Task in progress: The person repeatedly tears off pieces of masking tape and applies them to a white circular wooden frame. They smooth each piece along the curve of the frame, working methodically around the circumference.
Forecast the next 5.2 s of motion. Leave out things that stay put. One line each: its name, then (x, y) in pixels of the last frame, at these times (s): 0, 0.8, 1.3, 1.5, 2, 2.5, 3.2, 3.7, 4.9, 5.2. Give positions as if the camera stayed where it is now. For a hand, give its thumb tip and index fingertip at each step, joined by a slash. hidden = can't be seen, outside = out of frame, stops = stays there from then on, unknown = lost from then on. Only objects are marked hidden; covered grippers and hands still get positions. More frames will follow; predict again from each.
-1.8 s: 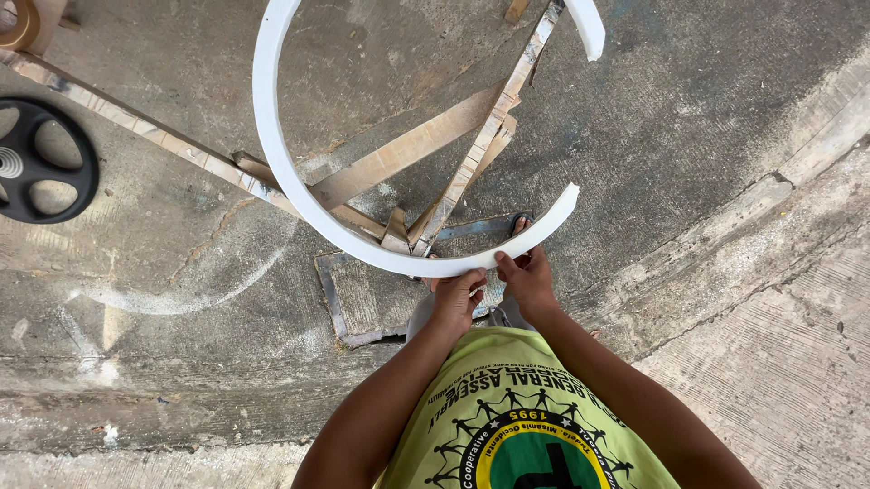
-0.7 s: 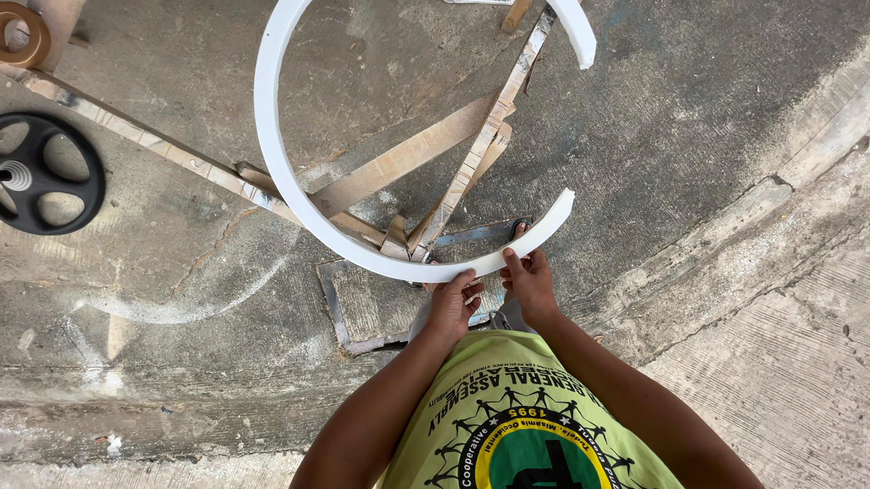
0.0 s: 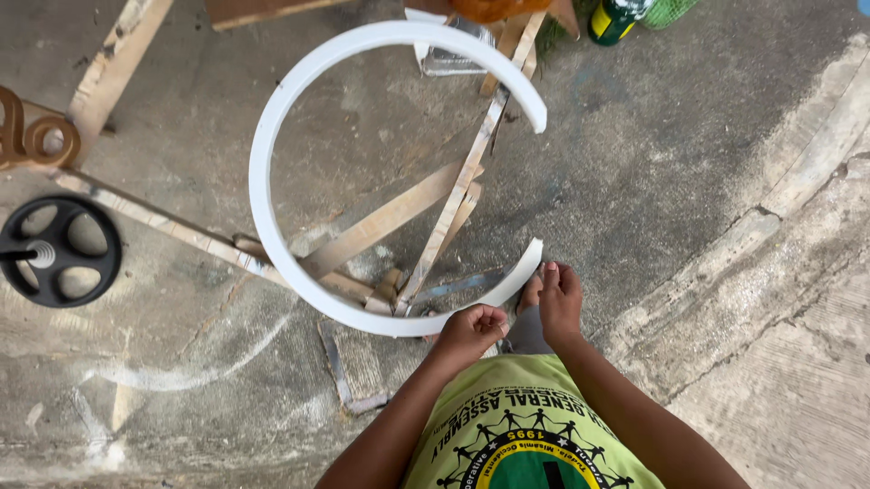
left hand: (505, 329)/(506, 319) (589, 26)/(584, 16) outside outside outside outside outside outside outside outside
right hand: (552, 262)/(545, 267) outside outside outside outside outside outside outside outside outside

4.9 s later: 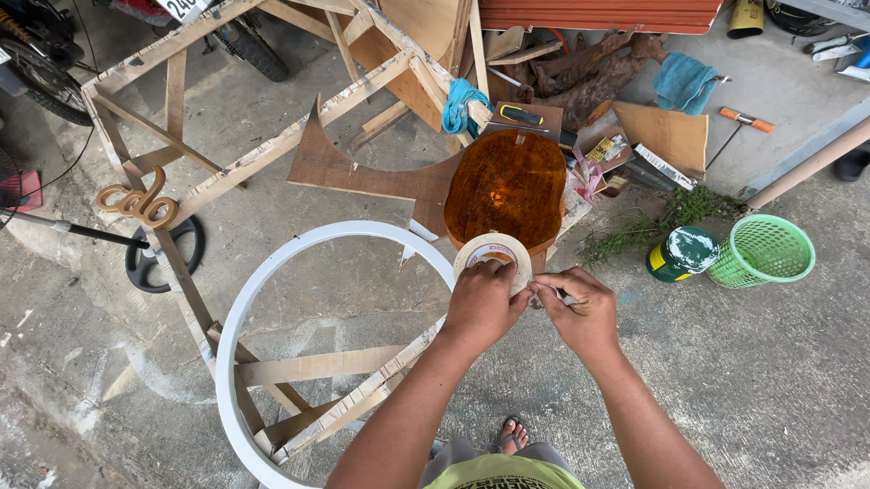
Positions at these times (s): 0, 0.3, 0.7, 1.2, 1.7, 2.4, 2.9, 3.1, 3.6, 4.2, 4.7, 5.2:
roll of masking tape: (492, 265) (492, 259) (495, 249) (502, 242) (502, 230) (495, 207) (495, 207) (495, 207) (495, 207) hidden hidden hidden
torn piece of masking tape: (546, 288) (550, 286) (554, 282) (556, 275) (577, 250) (571, 269) (464, 305) (414, 340) (270, 426) (264, 487) outside outside
left hand: (526, 295)/(513, 275) (527, 292)/(514, 271) (528, 284)/(517, 260) (535, 274)/(527, 251) (535, 261)/(525, 235) (547, 257)/(553, 241) (451, 309)/(448, 306) (399, 346)/(398, 346) (245, 430)/(248, 427) (249, 478)/(250, 477) outside (271, 488)/outside
right hand: (535, 284)/(532, 276) (538, 280)/(533, 272) (540, 274)/(535, 269) (546, 271)/(539, 266) (570, 254)/(568, 248) (565, 280)/(563, 263) (459, 313)/(453, 299) (416, 347)/(410, 336) (280, 434)/(288, 408) outside/(293, 468) outside outside

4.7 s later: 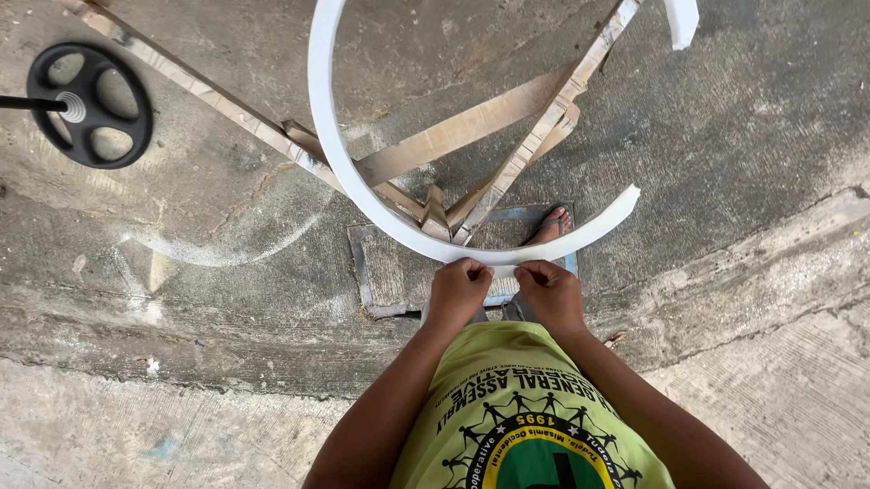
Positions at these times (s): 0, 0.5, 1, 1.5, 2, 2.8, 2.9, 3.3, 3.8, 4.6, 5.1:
left hand: (489, 271)/(487, 272) (490, 260)/(488, 263) (487, 256)/(483, 261) (488, 257)/(481, 263) (485, 260)/(481, 263) (487, 258)/(482, 264) (487, 257)/(482, 263) (487, 257)/(482, 264) (488, 256)/(480, 263) (478, 285)/(473, 299) (499, 264)/(487, 277)
right hand: (522, 272)/(519, 269) (520, 261)/(521, 259) stops

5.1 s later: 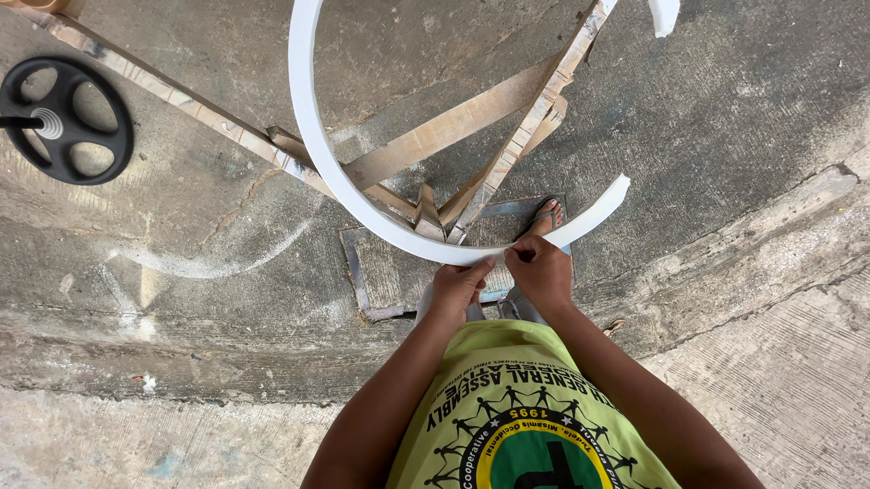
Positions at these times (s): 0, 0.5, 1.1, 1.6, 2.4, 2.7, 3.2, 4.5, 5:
left hand: (493, 259)/(482, 273) (489, 254)/(483, 270) (488, 254)/(480, 267) (490, 251)/(483, 268) (471, 252)/(482, 273) (538, 250)/(541, 275) (823, 36)/(808, 39) outside outside
right hand: (511, 250)/(512, 248) (534, 259)/(542, 260) (499, 245)/(513, 255) (495, 250)/(509, 258) (514, 257)/(518, 271) (570, 247)/(568, 253) (780, 95)/(770, 95) outside outside

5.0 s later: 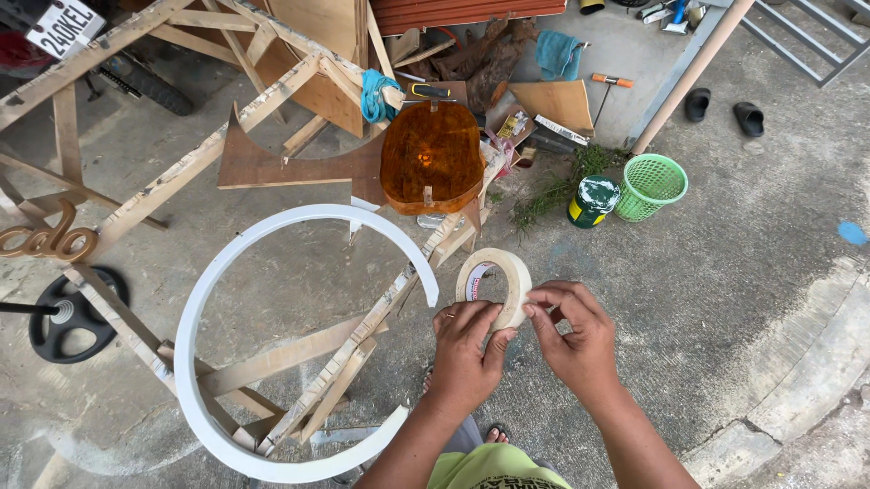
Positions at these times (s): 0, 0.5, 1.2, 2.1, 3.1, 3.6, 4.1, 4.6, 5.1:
roll of masking tape: (493, 288) (485, 309) (485, 314) (477, 333) (474, 318) (476, 318) (479, 311) (472, 289) (419, 162)
torn piece of masking tape: hidden hidden hidden (509, 327) (519, 325) (529, 324) (540, 327) (528, 302) (507, 248)
left hand: (509, 330)/(502, 308) (509, 348)/(500, 326) (509, 348)/(496, 326) (509, 348)/(486, 346) (502, 356)/(491, 318) (511, 338)/(496, 314) (516, 331)/(502, 313) (504, 305)/(493, 289) (426, 188)/(433, 170)
right hand: (525, 307)/(526, 296) (526, 317)/(532, 306) (536, 320)/(535, 307) (521, 315)/(520, 316) (511, 338)/(523, 286) (524, 321)/(515, 319) (526, 326)/(521, 326) (517, 306)/(511, 300) (500, 253)/(495, 249)

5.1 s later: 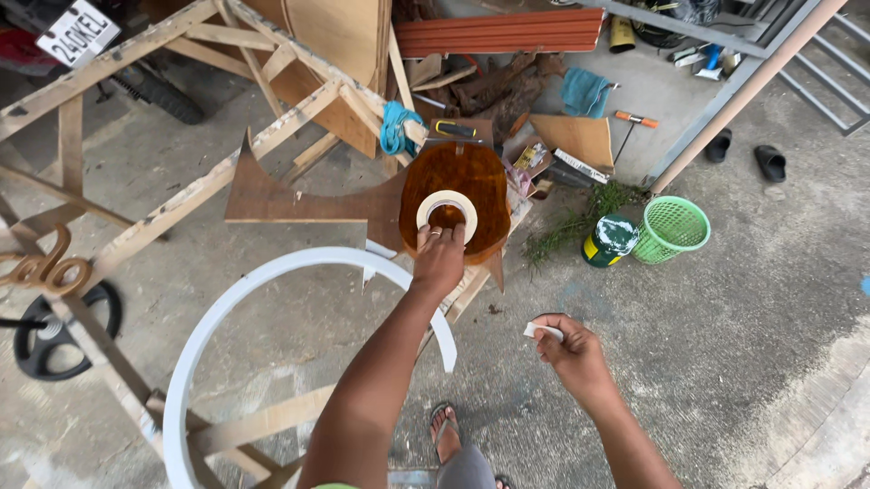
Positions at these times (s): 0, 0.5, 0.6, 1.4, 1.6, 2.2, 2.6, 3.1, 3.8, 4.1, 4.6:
torn piece of masking tape: (544, 330) (530, 318) (522, 338) outside outside outside outside outside outside outside outside
left hand: (453, 248)/(461, 228) (493, 288)/(507, 289) (511, 349)/(504, 334) outside outside outside outside outside outside outside outside
right hand: (536, 334)/(530, 330) (527, 323)/(521, 312) (516, 344)/(509, 330) outside outside outside outside outside outside outside outside

